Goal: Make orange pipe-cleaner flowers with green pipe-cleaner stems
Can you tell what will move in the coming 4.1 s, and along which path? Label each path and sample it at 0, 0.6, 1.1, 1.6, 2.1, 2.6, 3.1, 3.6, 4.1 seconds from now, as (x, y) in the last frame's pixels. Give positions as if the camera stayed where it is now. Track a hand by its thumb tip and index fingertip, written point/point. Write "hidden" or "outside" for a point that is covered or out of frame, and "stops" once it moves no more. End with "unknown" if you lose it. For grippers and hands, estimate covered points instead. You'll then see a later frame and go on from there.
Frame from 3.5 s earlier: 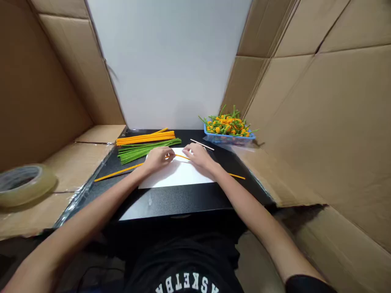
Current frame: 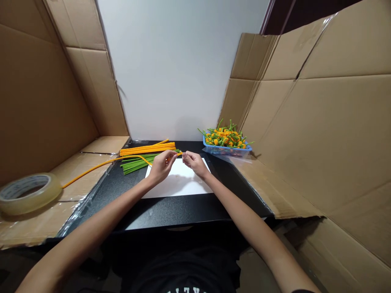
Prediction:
long orange pipe cleaner: (125, 157) (126, 158) (127, 158) (125, 154) (129, 153) (98, 207) (101, 205) (102, 206) (183, 233)
thin wooden stick: (186, 154) hidden hidden (199, 164) (202, 162) (197, 164) (192, 158) (188, 152) (191, 151)
left hand: (177, 156)/(177, 156) (179, 159)/(179, 160) (182, 161)/(179, 163) (176, 169)/(177, 172) (179, 167)/(182, 162) (180, 164)/(178, 166) (179, 163)/(177, 168) (172, 159)/(173, 163) (178, 155)/(177, 157)
right hand: (183, 153)/(184, 163) (183, 153)/(188, 164) (182, 155)/(189, 168) (177, 172)/(186, 175) (182, 161)/(187, 164) (181, 164)/(185, 170) (179, 163)/(182, 171) (176, 160)/(181, 162) (181, 156)/(177, 159)

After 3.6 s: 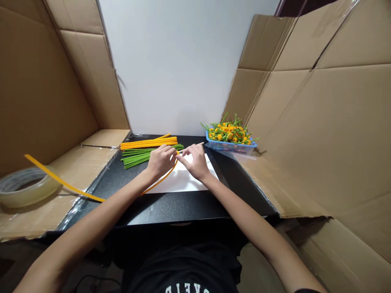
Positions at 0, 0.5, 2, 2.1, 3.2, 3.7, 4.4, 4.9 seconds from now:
long orange pipe cleaner: (103, 200) (184, 228) (187, 219) (190, 218) (228, 205) (227, 209) (236, 215) (240, 229)
thin wooden stick: (191, 147) (194, 146) (202, 159) (202, 176) (190, 163) (190, 146) (193, 174) (187, 156)
left hand: (174, 154)/(174, 158) (180, 150)/(178, 152) (184, 159)/(178, 166) (185, 168)/(176, 174) (180, 162)/(175, 167) (173, 150)/(172, 157) (181, 168)/(176, 171) (174, 152)/(173, 159)
right hand: (177, 155)/(182, 157) (182, 151)/(179, 154) (183, 165)/(183, 169) (183, 171)/(185, 174) (181, 156)/(184, 159) (176, 150)/(176, 153) (181, 166)/(184, 168) (175, 156)/(179, 159)

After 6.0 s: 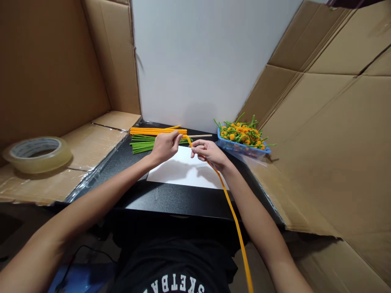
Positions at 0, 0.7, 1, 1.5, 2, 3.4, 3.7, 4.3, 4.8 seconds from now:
long orange pipe cleaner: (232, 210) (232, 206) (229, 205) (235, 205) (228, 200) (222, 190) (219, 192) (214, 186) (222, 170)
thin wooden stick: (195, 136) (199, 152) (206, 145) (199, 151) (206, 163) (196, 143) (202, 161) (201, 145) (199, 159)
left hand: (181, 136)/(177, 145) (184, 144)/(179, 151) (190, 140)/(181, 149) (184, 143)/(177, 150) (191, 156)/(178, 160) (180, 139)/(174, 146) (186, 153)/(175, 157) (183, 140)/(176, 147) (184, 152)/(174, 155)
right hand: (189, 149)/(191, 147) (192, 150)/(192, 154) (193, 146)/(197, 153) (193, 154)/(191, 159) (194, 151)/(198, 158) (189, 151)/(188, 159) (194, 148)/(201, 155) (191, 151)/(191, 156) (200, 149)/(202, 155)

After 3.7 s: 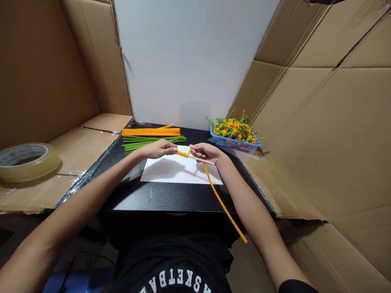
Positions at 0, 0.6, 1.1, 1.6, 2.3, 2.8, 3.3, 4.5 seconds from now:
long orange pipe cleaner: (213, 187) (208, 182) (215, 166) (184, 146) (218, 170) (216, 168) (208, 166) (205, 160)
thin wooden stick: (195, 158) (193, 143) (192, 156) (187, 146) (193, 158) (189, 147) (191, 140) (194, 138)
left hand: (179, 151)/(168, 156) (176, 138)/(169, 146) (177, 150)/(168, 154) (171, 142)/(169, 148) (179, 156)/(168, 159) (175, 145)/(171, 151) (177, 140)/(171, 148) (179, 150)/(177, 153)
right hand: (187, 146)/(194, 153) (184, 149)/(185, 154) (193, 147)/(195, 153) (188, 149)/(187, 153) (193, 153)/(195, 157) (190, 149)/(189, 152) (188, 144)/(186, 147) (191, 138)/(189, 140)

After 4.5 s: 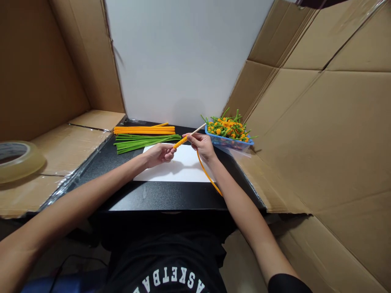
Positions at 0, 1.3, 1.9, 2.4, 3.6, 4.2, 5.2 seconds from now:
long orange pipe cleaner: (200, 159) (191, 163) (198, 158) (187, 151) (182, 144) (184, 159) (184, 162)
thin wooden stick: (189, 136) (190, 139) (188, 136) (192, 150) (186, 144) (191, 159) (188, 163)
left hand: (174, 149)/(171, 152) (174, 146)/(181, 142) (178, 143)/(180, 150) (177, 152)/(176, 162) (172, 145)/(167, 152) (175, 159)/(167, 164) (171, 159)/(165, 164)
right hand: (186, 136)/(184, 138) (185, 133)/(186, 140) (185, 140)/(184, 141) (187, 154)/(185, 156) (185, 149)/(185, 147) (186, 155)/(187, 157) (184, 152)/(190, 154)

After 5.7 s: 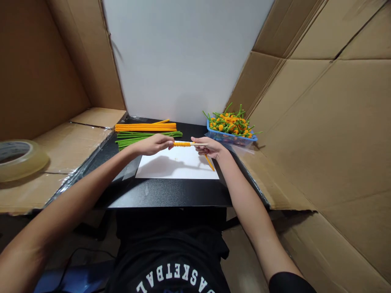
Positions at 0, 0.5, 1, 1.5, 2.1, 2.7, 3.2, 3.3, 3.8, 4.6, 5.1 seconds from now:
long orange pipe cleaner: (185, 145) (183, 136) (182, 146) (185, 152) (183, 147) (181, 141) (182, 137) (183, 135) (188, 145) (182, 134) (188, 140)
thin wooden stick: (190, 145) (185, 135) (186, 146) (188, 153) (188, 148) (185, 141) (185, 137) (186, 135) (191, 144) (184, 134) (190, 138)
left hand: (175, 143)/(169, 151) (169, 136)/(168, 141) (167, 146)/(166, 149) (172, 150)/(166, 156) (172, 146)/(167, 153) (170, 140)/(167, 147) (168, 138)/(168, 140) (169, 136)/(169, 139) (179, 147)/(170, 154) (170, 138)/(169, 142) (178, 147)/(172, 153)
right hand: (188, 138)/(198, 146) (187, 145)/(189, 151) (189, 142)/(193, 148) (191, 141)/(196, 147) (190, 139)/(198, 147) (188, 143)/(194, 149) (189, 141)/(189, 145) (191, 140)/(191, 144) (197, 140)/(203, 143) (190, 135)/(191, 138) (199, 136)/(197, 139)

